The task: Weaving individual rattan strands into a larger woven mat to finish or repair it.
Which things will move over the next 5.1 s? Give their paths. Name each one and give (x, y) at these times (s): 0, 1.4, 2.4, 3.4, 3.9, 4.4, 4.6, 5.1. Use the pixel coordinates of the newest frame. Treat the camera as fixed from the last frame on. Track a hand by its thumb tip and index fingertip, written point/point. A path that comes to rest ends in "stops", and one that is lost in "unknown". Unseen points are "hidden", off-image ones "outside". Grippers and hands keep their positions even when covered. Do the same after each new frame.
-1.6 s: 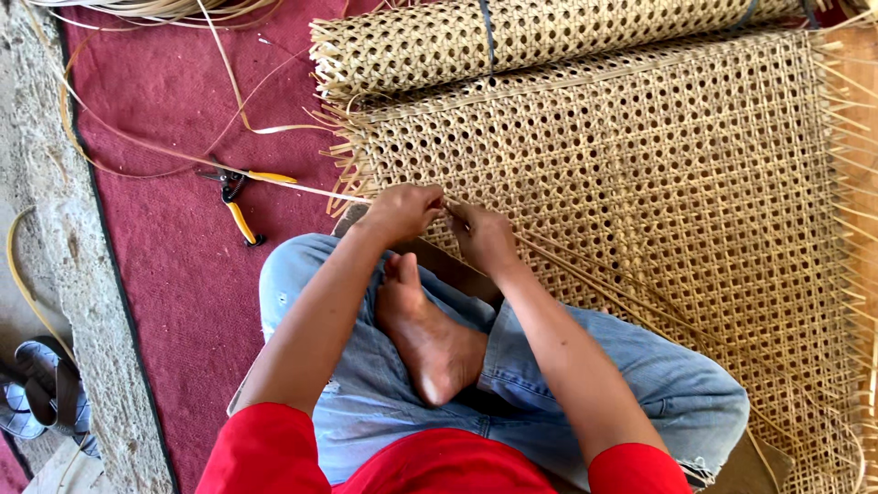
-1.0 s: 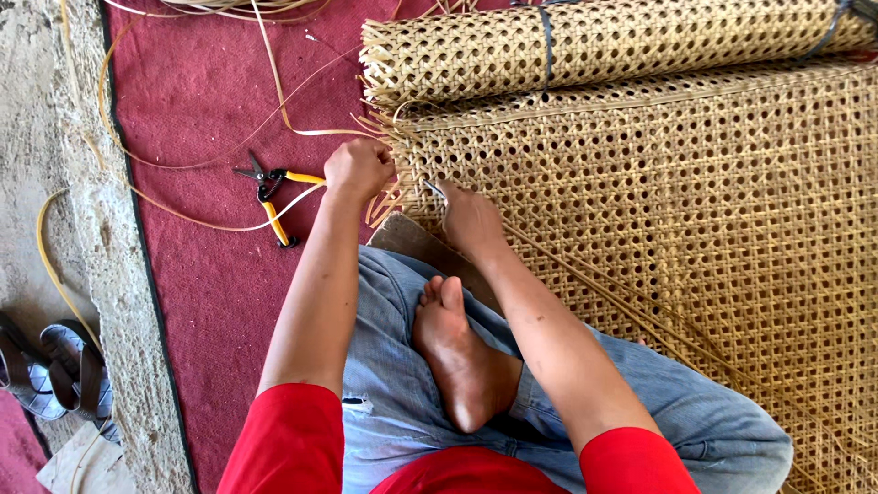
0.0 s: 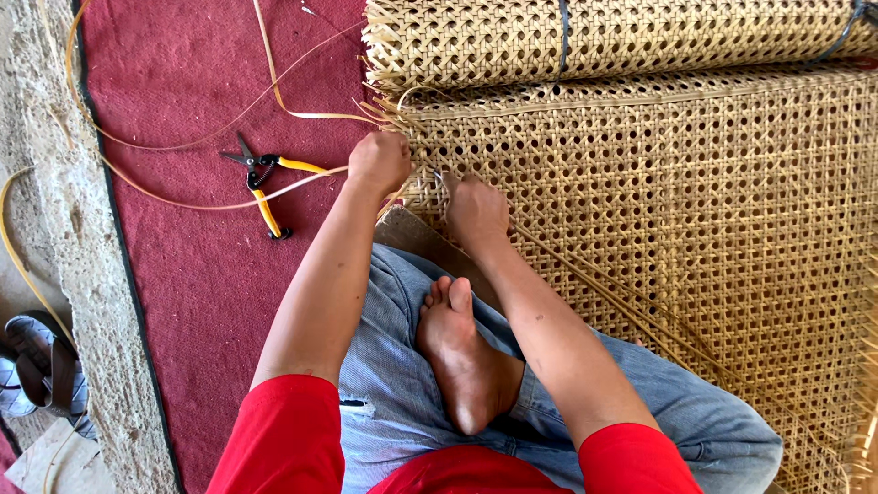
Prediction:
red-handled metal weaving tool: (450, 184) (454, 194) (463, 182) (492, 221) (471, 206) (465, 205) (466, 207) (472, 209)
long rattan strand: (281, 191) (281, 134) (297, 155) (283, 109) (325, 122) stops
left hand: (402, 163)/(406, 165) (416, 175)/(413, 175) (424, 175)/(425, 176) (366, 129)/(381, 108) (444, 191)/(438, 190) (431, 185)/(428, 182) (435, 188)/(430, 185) (436, 192)/(434, 190)
right hand: (458, 194)/(443, 180) (472, 208)/(465, 200) (457, 201)/(467, 196) (484, 229)/(493, 241) (479, 222)/(482, 219) (479, 216)/(468, 210) (482, 215)/(476, 214) (483, 216)/(480, 213)

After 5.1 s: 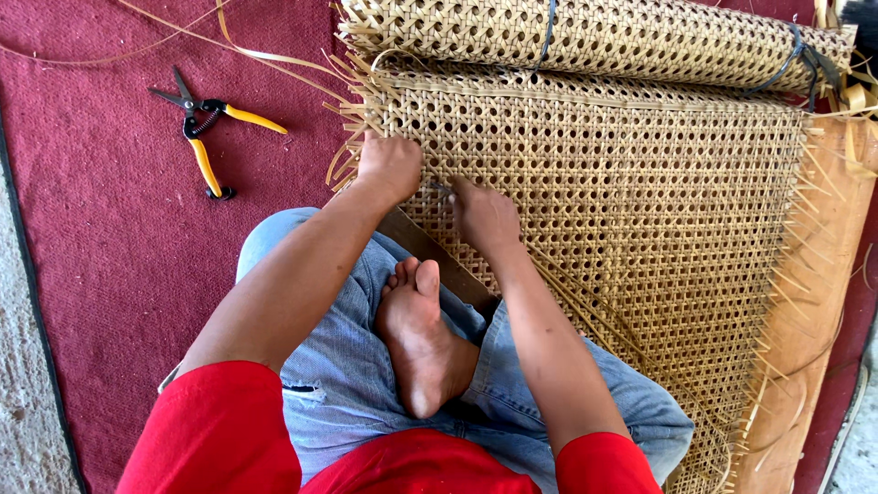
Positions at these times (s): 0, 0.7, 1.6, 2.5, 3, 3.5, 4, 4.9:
red-handled metal weaving tool: (446, 191) (446, 177) (543, 280) (453, 182) (460, 198) (467, 204) (461, 186) (735, 372)
long rattan strand: (281, 73) (303, 79) (505, 232) (337, 94) (326, 88) (327, 88) (347, 101) (606, 281)
left hand: (407, 168)/(405, 166) (418, 170)/(419, 168) (455, 221)/(465, 203) (419, 184)/(409, 185) (412, 182)/(405, 180) (415, 187)/(410, 188) (439, 188)/(435, 196) (474, 226)/(477, 212)
right hand: (456, 199)/(453, 195) (438, 181)/(445, 185) (530, 283)/(527, 297) (439, 198)/(457, 205) (471, 214)/(468, 218) (470, 211)/(472, 214) (456, 196)/(462, 200) (729, 350)/(720, 355)

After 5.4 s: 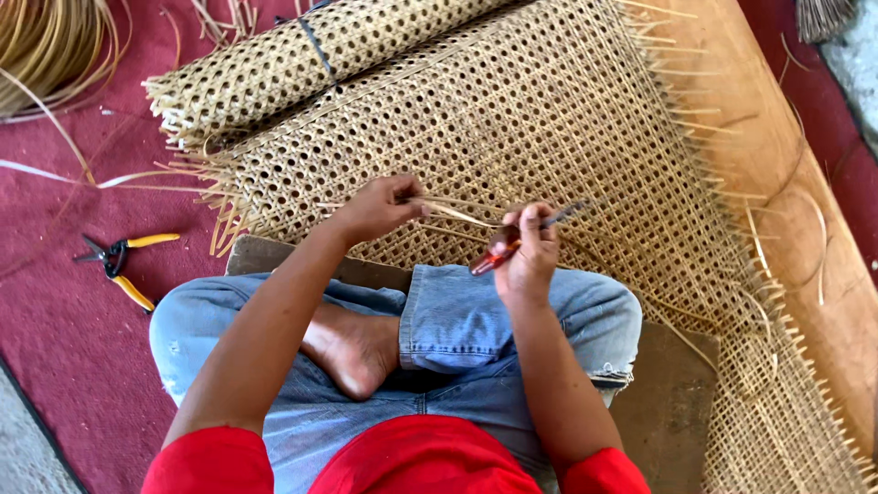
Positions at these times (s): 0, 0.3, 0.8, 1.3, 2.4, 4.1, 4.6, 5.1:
red-handled metal weaving tool: (510, 240) (496, 255) (492, 230) (412, 307) (490, 224) (541, 248) hidden hidden
long rattan strand: (460, 214) (464, 200) (423, 287) (392, 293) (410, 250) (477, 226) (596, 250) (526, 257)
left hand: (425, 215)/(420, 208) (431, 200)/(424, 206) (417, 250)/(407, 255) (382, 211)/(370, 214) (381, 146)/(401, 152) (413, 236)/(412, 235) (487, 248)/(498, 242) (473, 244)/(477, 239)
right hand: (532, 207)/(531, 212) (507, 214)/(501, 222) (482, 216)/(473, 229) (397, 312)/(395, 317) (465, 215)/(460, 218) (551, 204)/(562, 212) unknown

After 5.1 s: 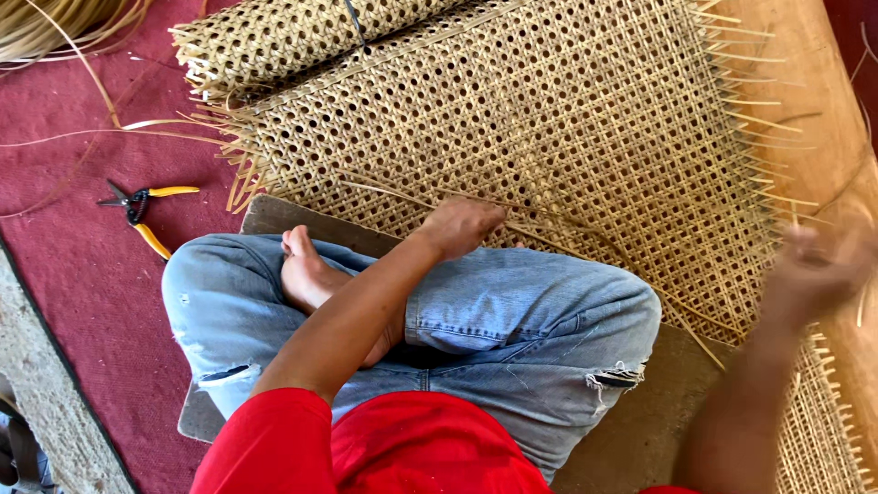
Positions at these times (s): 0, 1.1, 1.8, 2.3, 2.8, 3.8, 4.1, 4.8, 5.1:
red-handled metal weaving tool: hidden (668, 268) (401, 190) (452, 176) (362, 194) (367, 176) (360, 177) (351, 182) (360, 172)
long rattan strand: (549, 242) (524, 224) (369, 186) (369, 189) (103, 153) (48, 177) (44, 193) (37, 192) (28, 187)
left hand: (494, 223)/(499, 218) (310, 186)/(314, 159) (323, 201)/(327, 176) (285, 149)/(290, 164) (297, 208)/(266, 157) (350, 188)/(350, 190) (335, 184)/(329, 188) (332, 179)/(333, 181) (329, 178)/(333, 181)
right hand: (802, 226)/(858, 215) (648, 271)/(649, 284) (396, 194)/(408, 179) (442, 179)/(443, 179) (353, 205)/(353, 204) (351, 195)/(365, 201) (364, 184)/(375, 188) (358, 180)/(369, 185) (356, 185)/(374, 183)

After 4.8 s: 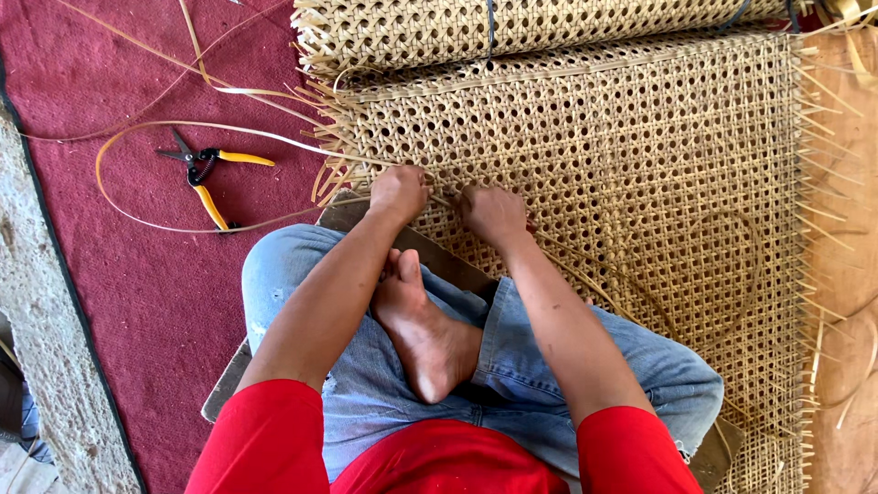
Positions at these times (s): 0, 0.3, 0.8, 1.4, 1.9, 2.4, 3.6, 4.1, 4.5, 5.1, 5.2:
red-handled metal weaving tool: (453, 202) (461, 192) (502, 206) (458, 190) (466, 191) (457, 213) (484, 202) (486, 200) (614, 244) (473, 197) (483, 203)
long rattan strand: (117, 134) (107, 126) (161, 164) (132, 154) (154, 157) (163, 158) (179, 149) (156, 163) (253, 151) (389, 140) (395, 140)
left hand: (425, 189)/(423, 190) (420, 186)/(421, 190) (459, 205)/(455, 202) (433, 200)/(425, 201) (423, 194)/(418, 202) (431, 199)/(424, 207) (440, 201)/(433, 198) (403, 182)/(401, 177) (399, 168)/(397, 168) (396, 139)/(382, 136) (390, 134)/(376, 133)
right hand: (464, 204)/(468, 209) (455, 206)/(470, 206) (487, 213)/(491, 218) (444, 206)/(464, 209) (458, 201)/(471, 223) (447, 213)/(452, 200) (482, 208)/(486, 212) (484, 218)/(489, 222) (612, 260)/(620, 274) (474, 207)/(478, 214) (479, 210)/(486, 219)

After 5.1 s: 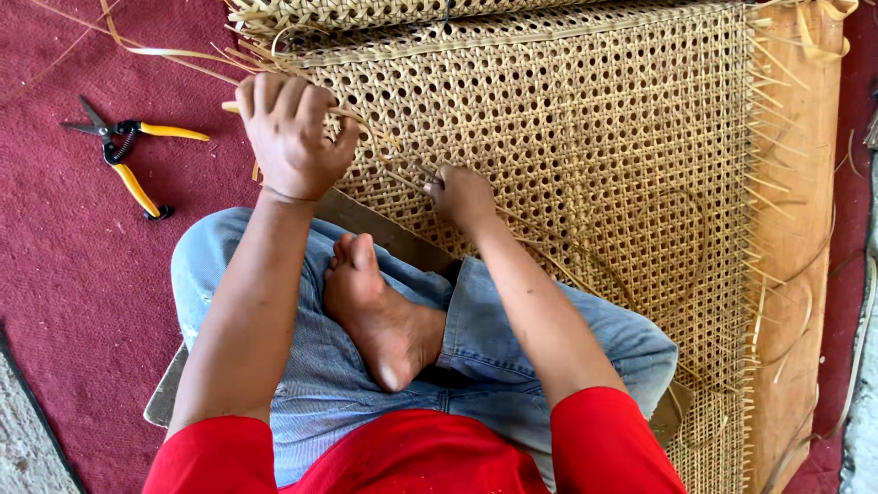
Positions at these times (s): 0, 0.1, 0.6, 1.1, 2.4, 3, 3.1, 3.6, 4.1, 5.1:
red-handled metal weaving tool: (434, 176) (444, 182) (627, 237) (437, 187) (438, 212) (584, 260) (535, 249) (481, 216) (459, 197) (458, 201)
long rattan strand: (336, 113) (343, 112) (493, 219) (409, 186) (514, 234) (382, 217) (399, 216) (80, 67) (45, 55) (31, 59)
left hand: (341, 111)/(324, 108) (334, 105)/(316, 105) (385, 157)/(393, 145) (381, 167)/(384, 163) (412, 198)/(407, 185) (240, 132)/(186, 180) (301, 155)/(247, 165) (382, 201)/(387, 168) (384, 196)/(376, 192) (377, 189)/(373, 190)
right hand: (434, 186)/(439, 194) (439, 190)/(447, 199) (628, 248)/(631, 264) (436, 201)/(439, 201) (424, 219)/(431, 195) (557, 261)/(553, 262) (509, 248)/(508, 260) (455, 224)/(452, 224) (435, 204)/(436, 213) (415, 195)/(422, 202)

